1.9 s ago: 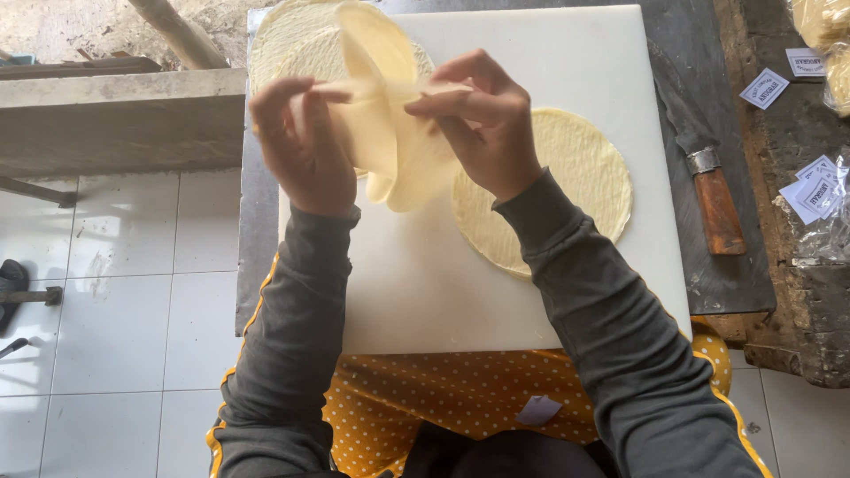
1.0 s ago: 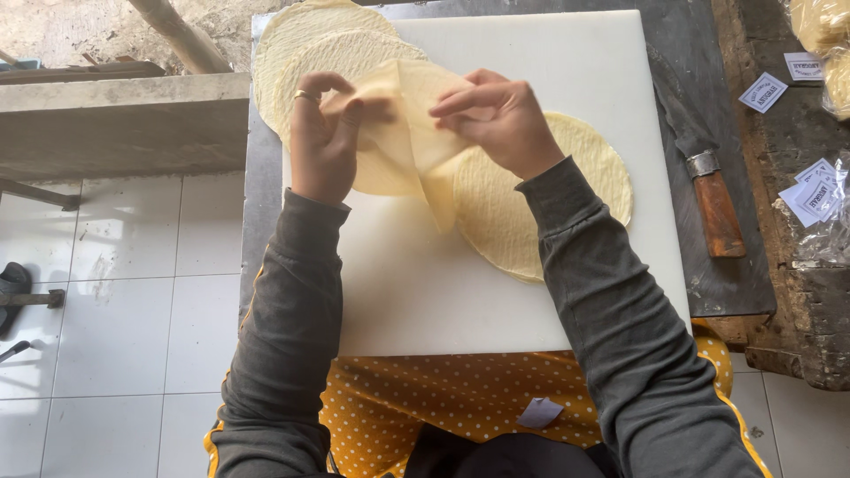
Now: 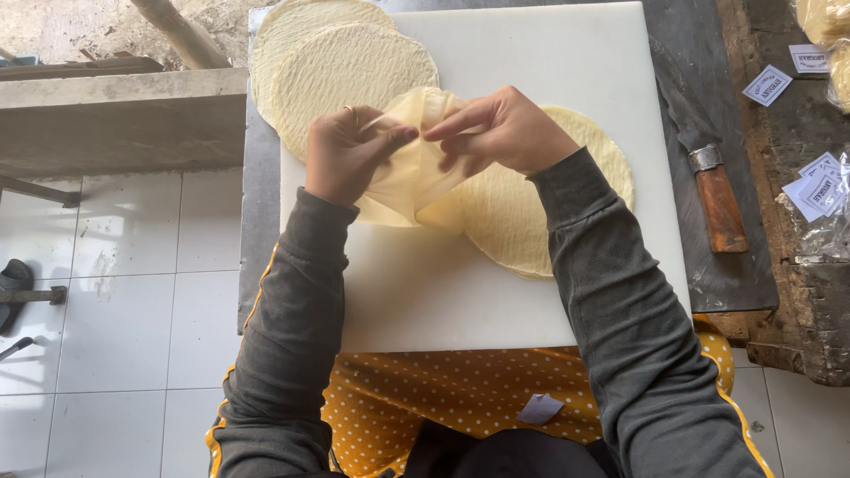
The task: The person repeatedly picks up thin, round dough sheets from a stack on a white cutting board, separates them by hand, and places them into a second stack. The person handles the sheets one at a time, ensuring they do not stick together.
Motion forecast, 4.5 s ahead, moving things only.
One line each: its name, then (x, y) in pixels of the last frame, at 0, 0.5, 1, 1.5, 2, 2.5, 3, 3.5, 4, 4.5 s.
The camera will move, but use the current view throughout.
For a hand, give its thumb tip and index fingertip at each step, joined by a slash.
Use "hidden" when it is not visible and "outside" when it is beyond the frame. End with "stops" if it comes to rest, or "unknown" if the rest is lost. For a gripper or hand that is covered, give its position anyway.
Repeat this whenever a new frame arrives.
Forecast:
thin round dough sheet: (438, 162) (473, 110) (684, 153) (610, 375) (545, 207) (542, 193) stops
thin round dough sheet: (392, 170) (340, 116) (355, 137) (337, 141) (337, 141) (337, 141) (308, 144) (368, 164) (496, 228) (557, 156)
left hand: (403, 128)/(392, 122) (287, 76)/(274, 69) (342, 89)/(328, 84) (522, 355)/(526, 324) (493, 145)/(483, 108) (481, 131)/(477, 94) (414, 85)/(410, 72) (378, 126)/(370, 117) (450, 202)/(447, 131) (500, 199)/(510, 198)
right hand: (450, 141)/(433, 131) (513, 79)/(504, 49) (701, 133)/(689, 80) (662, 355)/(631, 304) (598, 159)/(615, 98) (600, 144)/(619, 95) (511, 230)/(516, 165) (407, 194)/(435, 112) (589, 201)/(588, 179) (633, 201)/(627, 199)

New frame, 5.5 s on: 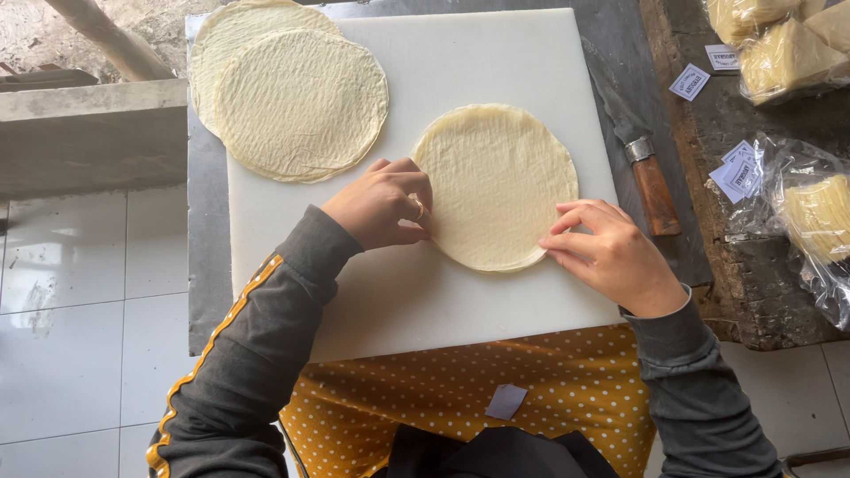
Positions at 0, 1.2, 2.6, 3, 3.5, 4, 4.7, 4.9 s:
small stack of round dough sheets: (300, 106) (281, 107) (292, 111) (303, 117) (327, 140) (358, 154) (431, 62) (425, 66)
thin round dough sheet: hidden (277, 108) (285, 106) (279, 102) (287, 111) (305, 143) (88, 156) outside
left hand: (427, 242)/(424, 228) (345, 127)/(345, 129) (327, 129)/(340, 111) (325, 122)/(330, 114) (314, 133)/(333, 109) (309, 137)/(337, 117) (71, 152)/(25, 119) outside
right hand: (548, 254)/(544, 243) (391, 111)/(390, 116) (369, 137)/(353, 120) (360, 138)/(354, 115) (372, 136)/(351, 107) (380, 135)/(361, 108) (465, 49)/(474, 9) (424, 37)/outside

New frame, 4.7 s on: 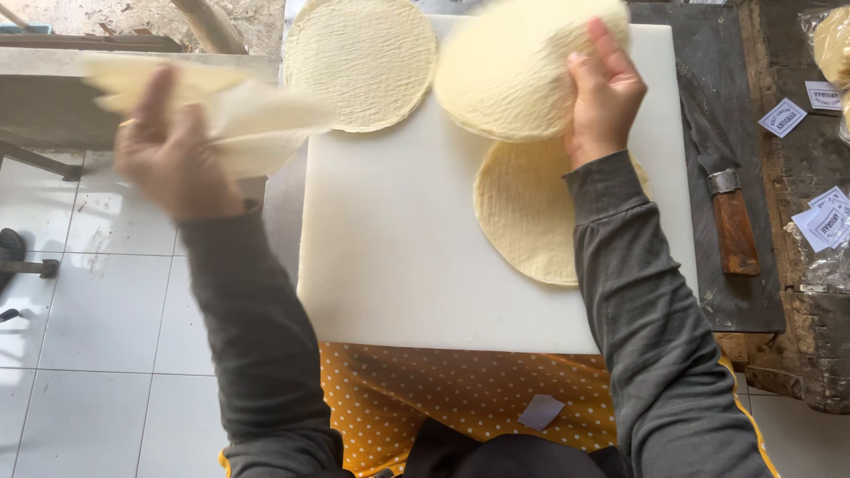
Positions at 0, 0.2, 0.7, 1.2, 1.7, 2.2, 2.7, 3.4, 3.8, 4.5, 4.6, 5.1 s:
small stack of round dough sheets: (525, 66) (524, 69) (364, 111) (364, 111) (364, 111) (364, 111) (364, 111) (370, 112) (367, 109) stops
thin round dough sheet: (212, 113) (85, 159) hidden (711, 216) (647, 203) (638, 200) (596, 211) (615, 190) stops
left hand: (194, 107)/(164, 71) (129, 147)/(85, 115) (375, 245)/(369, 165) (536, 127)/(515, 68) (514, 249)/(516, 245) (522, 240)/(519, 214) (516, 209)/(495, 142) (429, 136)/(423, 136) (431, 127)/(424, 121) (426, 127)/(421, 125) (435, 133)/(423, 127) (417, 124)/(410, 123)
right hand: (570, 57)/(587, 18) (540, 40)/outside (434, 156)/(428, 78) (696, 117)/(715, 111) (637, 253)/(633, 245) (629, 264)/(633, 259) (534, 234)/(549, 162) (444, 105)/(438, 112) (441, 122)/(432, 120) (439, 125)/(432, 127) (441, 124)/(433, 126) (446, 119)/(441, 121)

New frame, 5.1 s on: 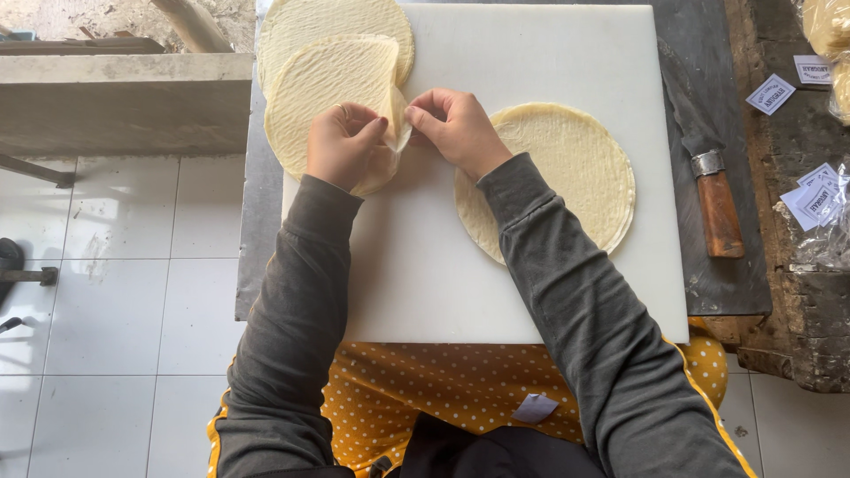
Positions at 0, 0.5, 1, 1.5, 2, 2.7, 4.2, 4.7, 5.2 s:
small stack of round dough sheets: (332, 106) (336, 103) (385, 123) (397, 114) (406, 136) (496, 68) (387, 124) stops
thin round dough sheet: (332, 104) (332, 93) (332, 94) (335, 95) (358, 122) (358, 100) (556, 164) (547, 184) (546, 188)
left hand: (383, 119)/(377, 119) (379, 122)/(371, 122) (350, 112)/(346, 104) (359, 112)/(340, 101) (366, 124)/(347, 101) (320, 103)/(293, 85) (510, 150)/(499, 74) (500, 234)/(536, 187) (496, 243)/(498, 242)
right hand: (410, 113)/(407, 115) (410, 115)/(405, 104) (413, 117)/(410, 96) (415, 109)/(419, 94) (410, 111)/(410, 83) (555, 31)/(563, 18) (623, 169)/(626, 149) (610, 236)/(610, 228) (624, 236)/(625, 229)

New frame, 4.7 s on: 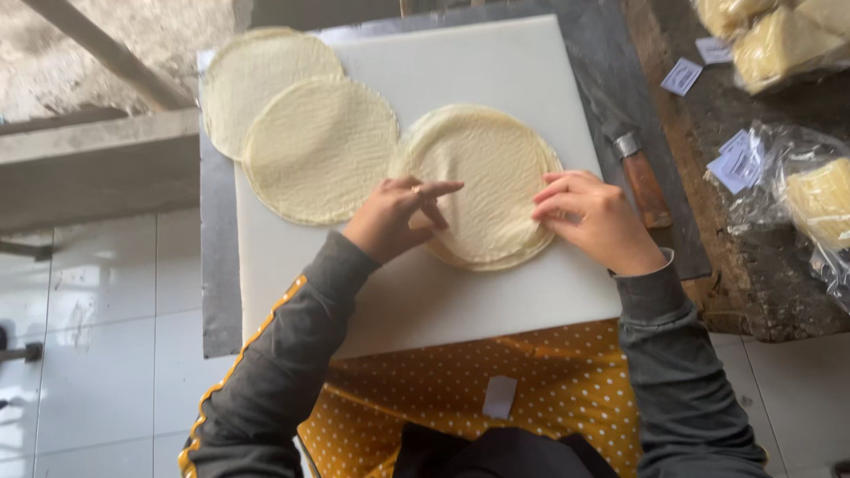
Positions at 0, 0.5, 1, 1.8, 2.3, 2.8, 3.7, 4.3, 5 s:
small stack of round dough sheets: (320, 150) (320, 150) (320, 150) (293, 151) (279, 142) (287, 146) (304, 152) (307, 158) (321, 172)
thin round dough sheet: (478, 183) (472, 187) (453, 186) stops
thin round dough sheet: hidden hidden hidden (306, 148) (292, 141) (295, 146) (310, 145) (312, 143) (326, 154)
left hand: (438, 236)/(460, 187) (433, 245)/(435, 244) (434, 237)/(434, 208) (360, 173)/(356, 174) (356, 158)/(350, 160) (347, 151)/(343, 150) (352, 154)/(336, 160) (351, 145)/(338, 131) (329, 139)/(317, 132)
right hand: (539, 223)/(536, 215) (551, 220)/(550, 214) (529, 203)/(517, 178) (391, 134)/(403, 135) (361, 146)/(360, 144) (358, 160)/(356, 157) (359, 147)/(383, 143) (356, 138)/(353, 126) (368, 127)/(375, 131)

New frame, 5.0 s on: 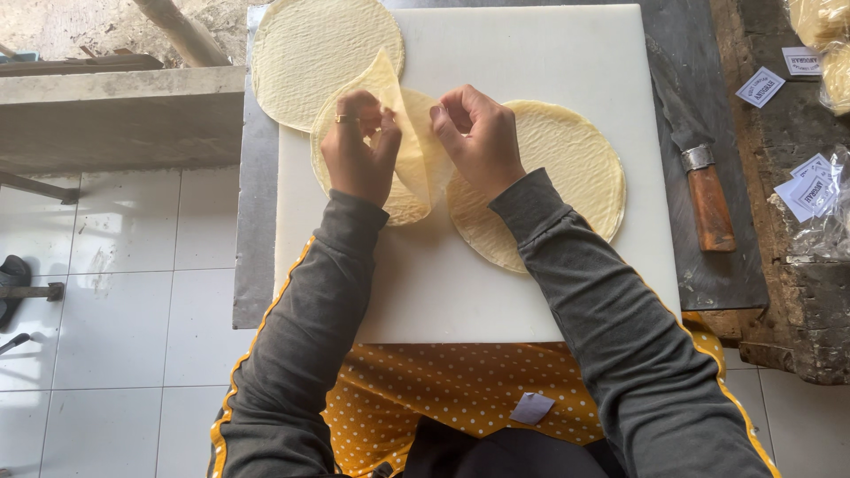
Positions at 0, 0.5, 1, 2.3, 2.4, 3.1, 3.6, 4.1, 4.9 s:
small stack of round dough sheets: (385, 153) (403, 160) (417, 173) (442, 183) (447, 177) (590, 76) (337, 112) (325, 138) (325, 138)
thin round dough sheet: (385, 133) (388, 140) (419, 149) (401, 175) (402, 176) (272, 146) (295, 253) (454, 275) (536, 100)
left hand: (390, 116)/(380, 108) (406, 120)/(386, 118) (377, 133)/(377, 99) (414, 124)/(401, 116) (417, 128)/(398, 115) (194, 110)/(191, 118) (264, 236)/(256, 220) (480, 243)/(478, 199) (526, 178)/(522, 158)
right hand: (434, 109)/(440, 114) (422, 121)/(439, 115) (457, 116)/(449, 89) (427, 147)/(426, 112) (433, 138)/(429, 132) outside (388, 72)/(426, 28) (557, 283)/(529, 138) (667, 196)/(704, 158)

